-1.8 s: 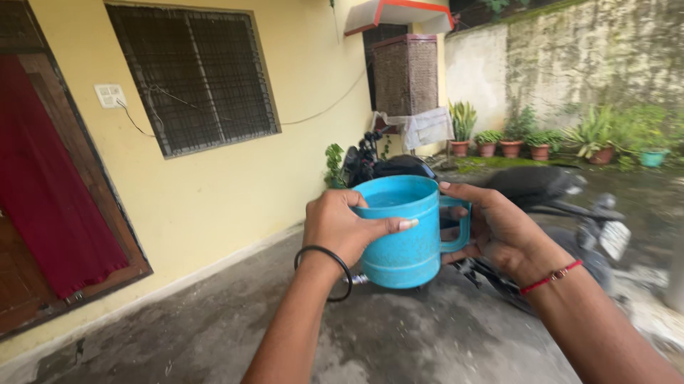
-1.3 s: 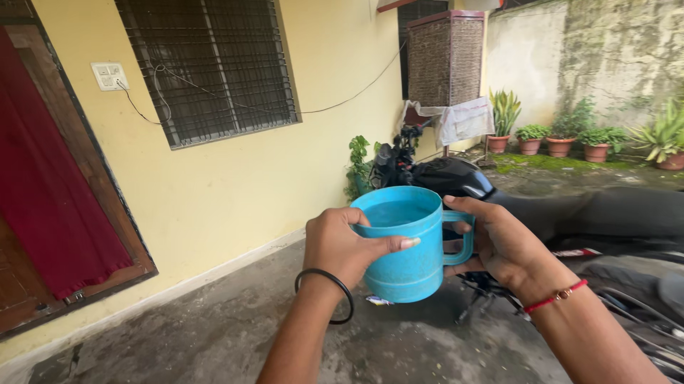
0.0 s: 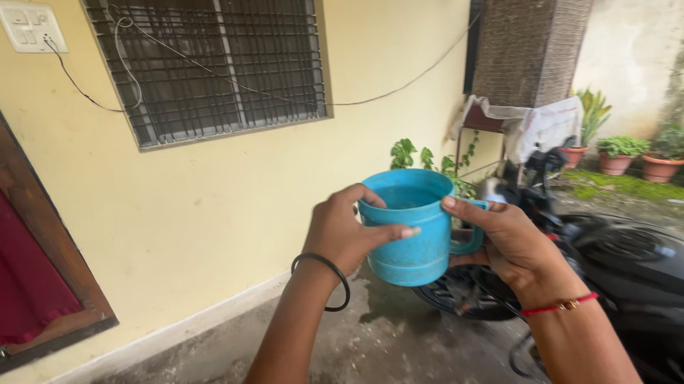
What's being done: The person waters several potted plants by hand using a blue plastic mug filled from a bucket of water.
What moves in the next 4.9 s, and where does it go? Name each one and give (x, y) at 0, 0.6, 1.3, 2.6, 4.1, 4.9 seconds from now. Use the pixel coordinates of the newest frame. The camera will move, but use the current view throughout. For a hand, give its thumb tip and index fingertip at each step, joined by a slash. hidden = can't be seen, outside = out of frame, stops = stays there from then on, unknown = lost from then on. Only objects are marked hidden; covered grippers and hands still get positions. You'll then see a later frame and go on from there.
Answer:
blue plastic mug: (407, 227) (349, 158) (370, 122) (404, 110) (423, 119) (430, 146)
left hand: (410, 235)/(377, 213) (344, 161)/(327, 153) (366, 121)/(356, 119) (400, 109)/(395, 106) (421, 121)/(417, 119) (427, 149)/(423, 147)
right hand: (451, 200)/(442, 204) (380, 143)/(382, 152) (391, 111)/(392, 120) (418, 104)/(421, 110) (424, 123)/(430, 119) (430, 149)/(436, 147)

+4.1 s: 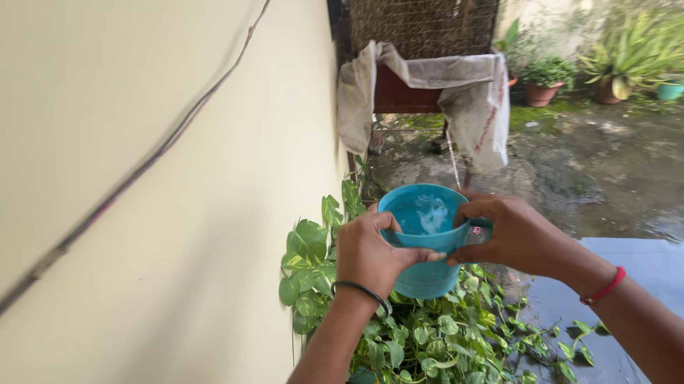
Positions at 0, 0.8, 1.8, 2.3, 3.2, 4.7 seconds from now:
blue plastic mug: (424, 240) (412, 270) (402, 316) (403, 324) (402, 326) (393, 306)
left hand: (435, 261)/(393, 245) (415, 292)/(389, 281) (405, 325)/(384, 321) (403, 326)/(383, 323) (397, 319)/(382, 313) (382, 291)/(380, 306)
right hand: (453, 265)/(457, 231) (426, 288)/(434, 268) (412, 323)/(416, 307) (412, 322)/(417, 313) (405, 313)/(416, 313) (406, 284)/(408, 294)

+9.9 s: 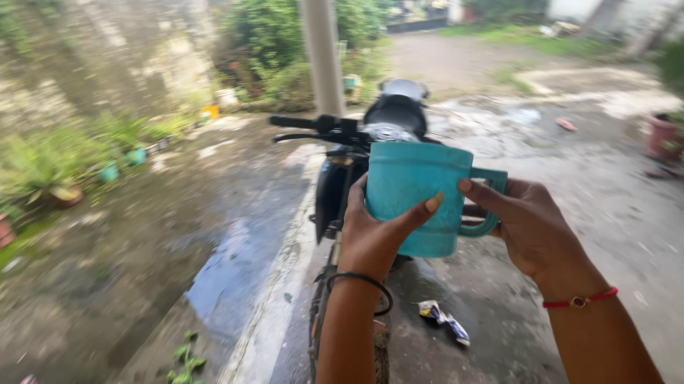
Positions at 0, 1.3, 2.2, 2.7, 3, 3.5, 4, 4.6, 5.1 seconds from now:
blue plastic mug: (418, 198) outside outside outside outside outside outside outside outside
left hand: (435, 205)/(375, 174) outside outside outside outside outside outside outside outside
right hand: (471, 183)/(463, 193) outside outside outside outside outside outside outside outside

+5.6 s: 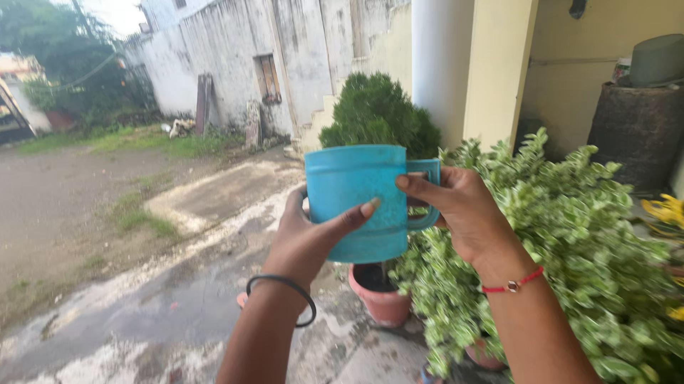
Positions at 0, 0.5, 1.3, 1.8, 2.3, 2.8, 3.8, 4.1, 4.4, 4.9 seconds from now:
blue plastic mug: (357, 203) (294, 163) (281, 139) (297, 116) (301, 110) (313, 104) (353, 93) (363, 88) (373, 88) (397, 85)
left hand: (368, 209)/(324, 188) (295, 164)/(277, 156) (280, 139)/(274, 132) (296, 115)/(291, 112) (299, 109)/(297, 106) (310, 103)/(312, 102) (349, 91)/(353, 90) (359, 87)/(365, 84) (367, 87)/(375, 83) (391, 72)/(403, 81)
right hand: (406, 181)/(403, 182) (324, 148)/(327, 151) (298, 130)/(303, 133) (310, 108)/(315, 111) (312, 103)/(316, 107) (320, 99)/(324, 101) (362, 85)/(363, 91) (372, 80)/(372, 86) (382, 83)/(382, 90) (403, 80)/(405, 84)

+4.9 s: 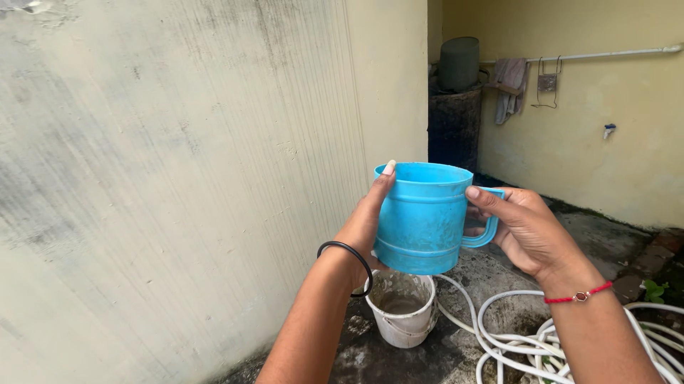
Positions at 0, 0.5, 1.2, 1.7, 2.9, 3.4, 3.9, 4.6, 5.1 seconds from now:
blue plastic mug: (421, 218) (397, 186) (382, 181) (404, 199) (407, 290) (408, 310) (418, 311) (421, 321) (423, 335)
left hand: (388, 169)/(384, 188) (377, 161)/(374, 174) (364, 167)/(374, 170) (387, 191)/(394, 190) (393, 287)/(398, 282) (396, 309)/(398, 309) (400, 320)/(398, 315) (405, 315)/(403, 313) (404, 315)/(404, 312)
right hand: (473, 188)/(462, 197) (440, 162)/(436, 191) (404, 177)/(401, 189) (421, 192)/(421, 205) (416, 290)/(421, 303) (413, 306)/(425, 316) (414, 322)/(422, 314) (420, 332)/(426, 322) (421, 340)/(432, 340)

